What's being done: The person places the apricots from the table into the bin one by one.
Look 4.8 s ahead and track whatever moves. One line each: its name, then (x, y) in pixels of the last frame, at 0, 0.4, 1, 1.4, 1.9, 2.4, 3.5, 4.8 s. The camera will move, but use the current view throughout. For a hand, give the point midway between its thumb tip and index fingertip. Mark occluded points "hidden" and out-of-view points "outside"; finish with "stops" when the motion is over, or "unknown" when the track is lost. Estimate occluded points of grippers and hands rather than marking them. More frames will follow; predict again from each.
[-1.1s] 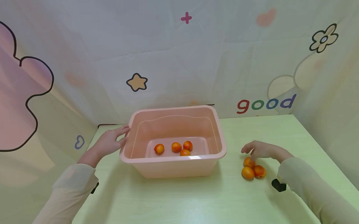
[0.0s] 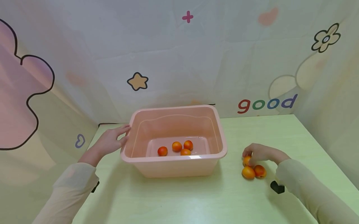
orange apricot: (247, 161) (246, 154) (245, 142) (242, 134) (232, 121) (211, 115) (178, 123) hidden
right hand: (243, 159) (241, 152) (240, 141) (237, 133) (228, 122) (209, 116) (178, 124) unknown

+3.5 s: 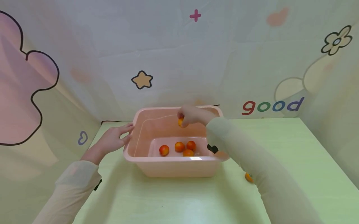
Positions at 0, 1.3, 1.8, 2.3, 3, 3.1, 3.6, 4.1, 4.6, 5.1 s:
orange apricot: (182, 123) hidden (172, 140) stops

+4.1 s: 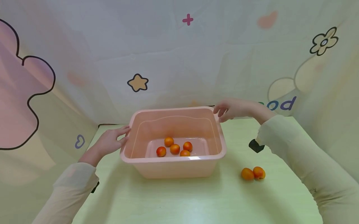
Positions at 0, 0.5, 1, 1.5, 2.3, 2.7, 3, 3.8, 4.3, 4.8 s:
yellow-orange apricot: (247, 174) (247, 174) (247, 174) (247, 174) (243, 178) (240, 176) (238, 166) (234, 134) (224, 121) (211, 114)
right hand: (215, 117) (230, 126) (235, 144) (238, 159) (238, 171) (236, 171) (233, 163) (231, 134) (221, 122) (209, 116)

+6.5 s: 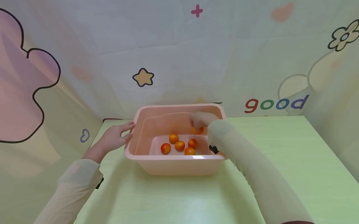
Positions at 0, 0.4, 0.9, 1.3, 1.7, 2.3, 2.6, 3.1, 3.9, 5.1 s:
yellow-orange apricot: (198, 129) (201, 130) (202, 133) (210, 139) stops
right hand: (194, 125) (196, 127) (197, 125) (198, 127) (199, 123) (211, 112) (225, 112) (243, 124) (254, 151) (260, 165)

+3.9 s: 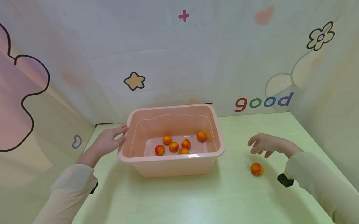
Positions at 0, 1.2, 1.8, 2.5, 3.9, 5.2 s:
red-blushed apricot: (257, 169) (256, 164) (248, 142) (230, 117) (195, 115) (192, 126)
right hand: (245, 147) (250, 161) (243, 141) (228, 118) (194, 118) (190, 121)

